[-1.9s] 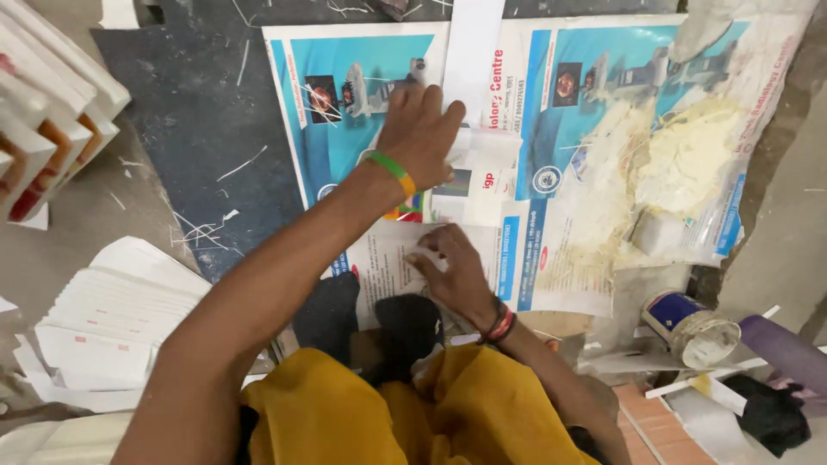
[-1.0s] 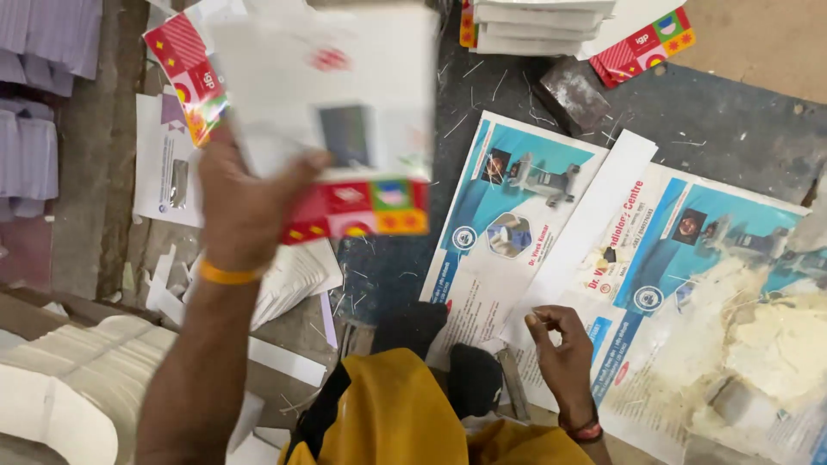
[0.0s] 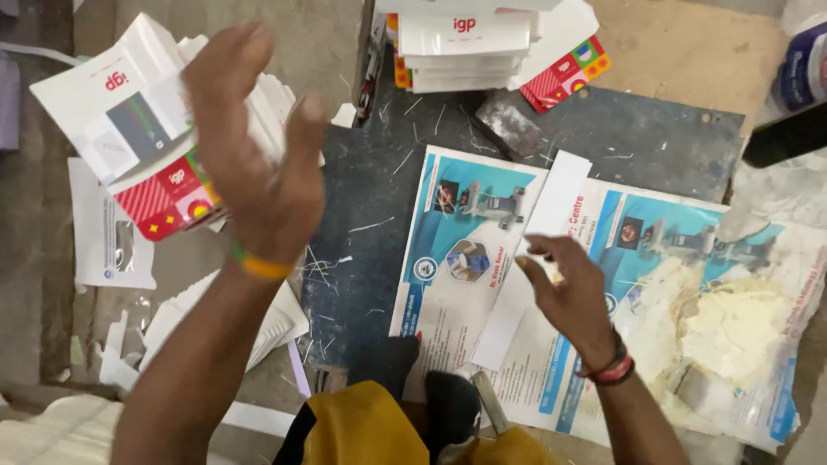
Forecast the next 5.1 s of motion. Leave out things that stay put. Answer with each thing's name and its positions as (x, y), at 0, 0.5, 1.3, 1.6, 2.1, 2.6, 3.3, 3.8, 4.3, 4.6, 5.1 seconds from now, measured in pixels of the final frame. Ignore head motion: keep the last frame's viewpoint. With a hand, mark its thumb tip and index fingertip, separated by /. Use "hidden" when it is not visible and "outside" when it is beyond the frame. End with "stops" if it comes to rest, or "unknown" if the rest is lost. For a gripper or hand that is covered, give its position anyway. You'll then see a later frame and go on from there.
bundle of white and red igp cards: (463, 6) outside (552, 282) (542, 276) (553, 262) (551, 259) (554, 267) (551, 265) (545, 264) (544, 264) (548, 257)
white paper band strip: hidden hidden hidden hidden hidden (581, 213) (549, 266) (548, 261) (541, 271) (538, 275) (544, 263)
left hand: (313, 95)/(265, 41) outside (489, 275)/(497, 248) (486, 275)/(494, 248) (518, 308)/(544, 255) (519, 304)/(541, 258) (524, 308)/(541, 272) (521, 306)/(539, 269) (525, 293)/(533, 270) (527, 288)/(533, 270) (515, 292)/(540, 256)
right hand: (520, 259)/(531, 237) outside (572, 315)/(595, 288) (563, 310)/(585, 284) (582, 285)/(608, 259) (575, 237)/(602, 207) (622, 310)/(658, 292) (618, 333)/(633, 311) (517, 363)/(508, 326) (529, 360)/(518, 329) (548, 281)/(546, 277)

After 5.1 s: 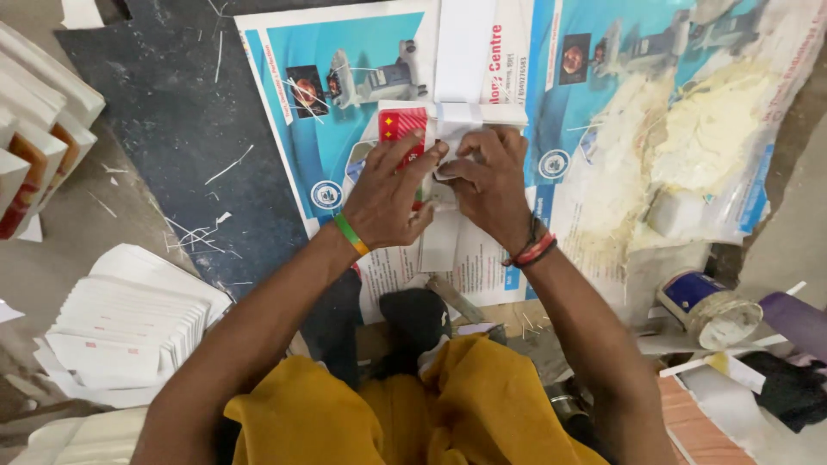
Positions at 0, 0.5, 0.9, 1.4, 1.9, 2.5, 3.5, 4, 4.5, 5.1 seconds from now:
bundle of white and red igp cards: (447, 155) (452, 156) (430, 172) outside outside outside stops
bundle of white and red igp cards: hidden hidden hidden hidden hidden outside (317, 194) (413, 187) (449, 140) (442, 148)
white paper band strip: (450, 158) (457, 156) (488, 72) outside outside outside stops
left hand: (426, 203)/(439, 152) (448, 150)/(449, 93) (418, 200)/(423, 195) outside unknown
right hand: (461, 177)/(455, 178) (418, 239)/(431, 224) (409, 263)/(420, 240) (430, 192)/(471, 146) (427, 179)/(461, 137) outside (357, 216)/(367, 147) (450, 194)/(494, 134) (485, 160)/(541, 105) (462, 76)/(452, 5)

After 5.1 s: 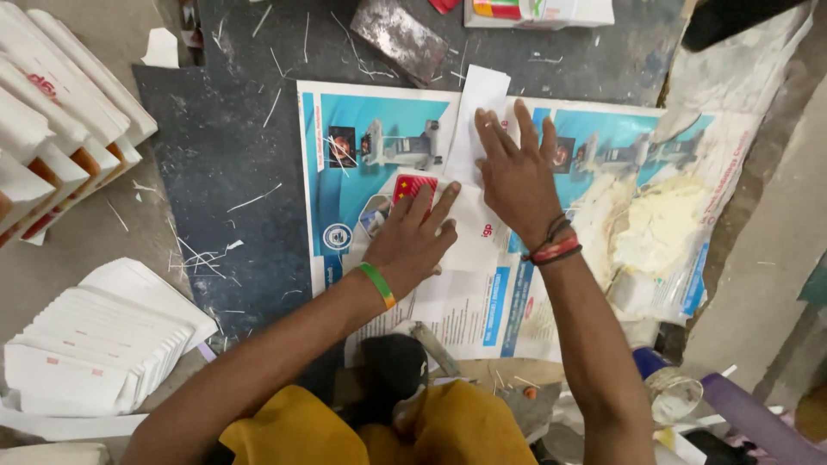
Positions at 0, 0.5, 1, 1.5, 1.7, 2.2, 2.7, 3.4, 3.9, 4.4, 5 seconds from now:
bundle of white and red igp cards: (455, 222) (461, 229) (457, 231) (461, 223) (453, 222) (464, 231) (471, 235) (548, 133) outside outside outside
white paper band strip: (473, 142) (469, 227) (469, 233) (466, 235) (460, 239) (470, 237) (473, 239) (562, 146) (581, 40) outside outside
left hand: (437, 271)/(447, 228) (442, 281)/(451, 225) (443, 275)/(450, 238) (444, 262)/(447, 237) (440, 252)/(456, 217) (447, 270)/(458, 219) (461, 233)/(463, 187) (529, 152)/(506, 109) outside outside outside
right hand: (479, 166)/(482, 113) (475, 257)/(471, 238) (562, 254)/(603, 233) (447, 334)/(438, 302) (456, 319)/(442, 294) (460, 255)/(463, 247) (418, 308)/(428, 293) (480, 251)/(510, 230) (477, 231)/(511, 210) (484, 205)/(510, 184) outside

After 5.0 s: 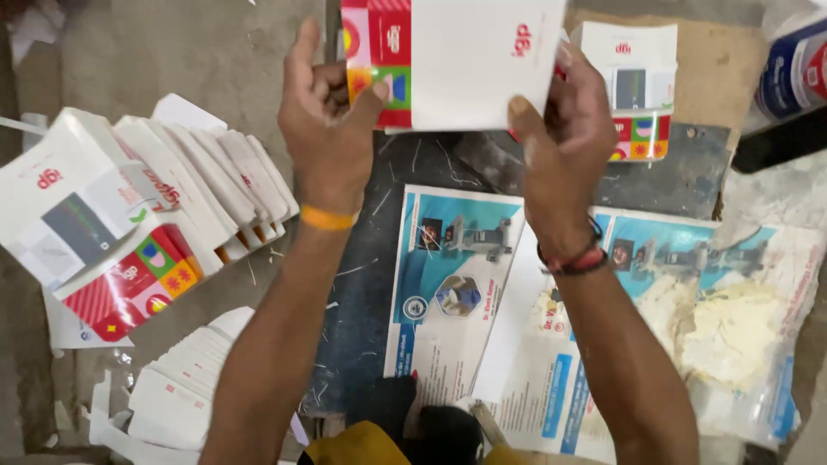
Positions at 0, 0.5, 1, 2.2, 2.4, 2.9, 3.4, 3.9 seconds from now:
bundle of white and red igp cards: (447, 62) (521, 311) (524, 299) (527, 298) (524, 301) (523, 298) stops
left hand: (385, 91)/(341, 33) (476, 324)/(472, 293) (501, 345)/(527, 297) (512, 342)/(526, 306) (512, 344)/(525, 310) (509, 342)/(523, 308) (513, 342)/(520, 305) (500, 317)/(518, 302)
right hand: (517, 105)/(556, 52) (550, 353)/(570, 326) (564, 314)/(587, 288) (691, 328)/(722, 321) (712, 328)/(739, 319) (645, 328)/(673, 304) (520, 401)/(510, 376) (538, 328)/(529, 317)

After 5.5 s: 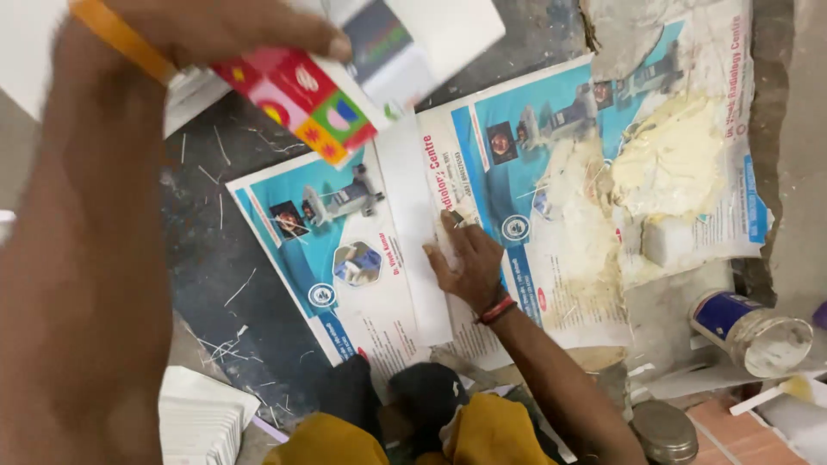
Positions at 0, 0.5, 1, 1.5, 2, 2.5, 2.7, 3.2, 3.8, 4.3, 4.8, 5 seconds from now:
bundle of white and red igp cards: (362, 67) (353, 46) (341, 16) outside outside outside outside outside outside outside hidden hidden
bundle of white and red igp cards: hidden hidden (128, 55) (118, 51) (94, 44) (347, 300) (356, 280) (398, 285) (423, 231) (435, 256) (427, 248) (434, 244)
white paper band strip: (380, 49) (373, 28) outside outside outside hidden hidden hidden hidden hidden hidden hidden
white paper band strip: hidden hidden hidden hidden hidden hidden hidden hidden hidden (404, 180) (415, 221) (428, 241)
right hand: (428, 246)/(447, 212) (440, 223)/(456, 191) (448, 225)/(466, 194) (261, 161)/(261, 85) (136, 119)/outside (363, 323)/(329, 301) (369, 303)/(383, 244) (423, 300)/(438, 250) (452, 252)/(485, 192) (407, 204)/(401, 144) (420, 231)/(432, 175) (445, 266)/(444, 245)

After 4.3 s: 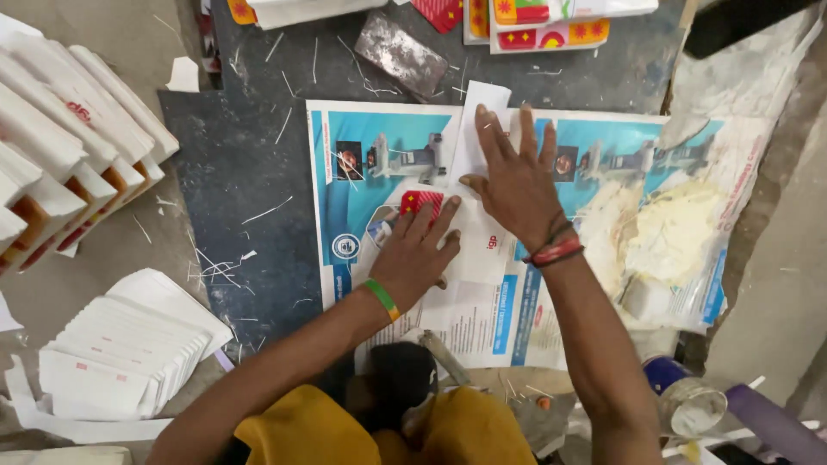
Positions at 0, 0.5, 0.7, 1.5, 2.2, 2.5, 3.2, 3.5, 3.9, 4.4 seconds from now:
bundle of white and red igp cards: (455, 235) (448, 226) (459, 223) (453, 219) (462, 210) (461, 211) (460, 218) (448, 239) (513, 149) hidden
white paper band strip: (476, 149) (475, 192) (470, 217) (461, 227) (467, 226) (468, 231) (466, 223) (485, 212) (535, 186) hidden
left hand: (441, 283)/(452, 233) (443, 279)/(451, 228) (451, 277)/(455, 219) (455, 276)/(456, 235) (452, 251)/(458, 229) (444, 248)/(466, 211) (462, 221)/(464, 172) (450, 255)/(453, 226) (508, 193)/(483, 154) unknown
right hand: (466, 173)/(488, 111) (474, 205)/(514, 151) (477, 246)/(491, 225) (459, 327)/(453, 298) (468, 304)/(454, 287) (472, 251)/(472, 246) (426, 296)/(439, 284) (409, 328)/(420, 301) (472, 265)/(497, 237) (487, 224)/(528, 195)

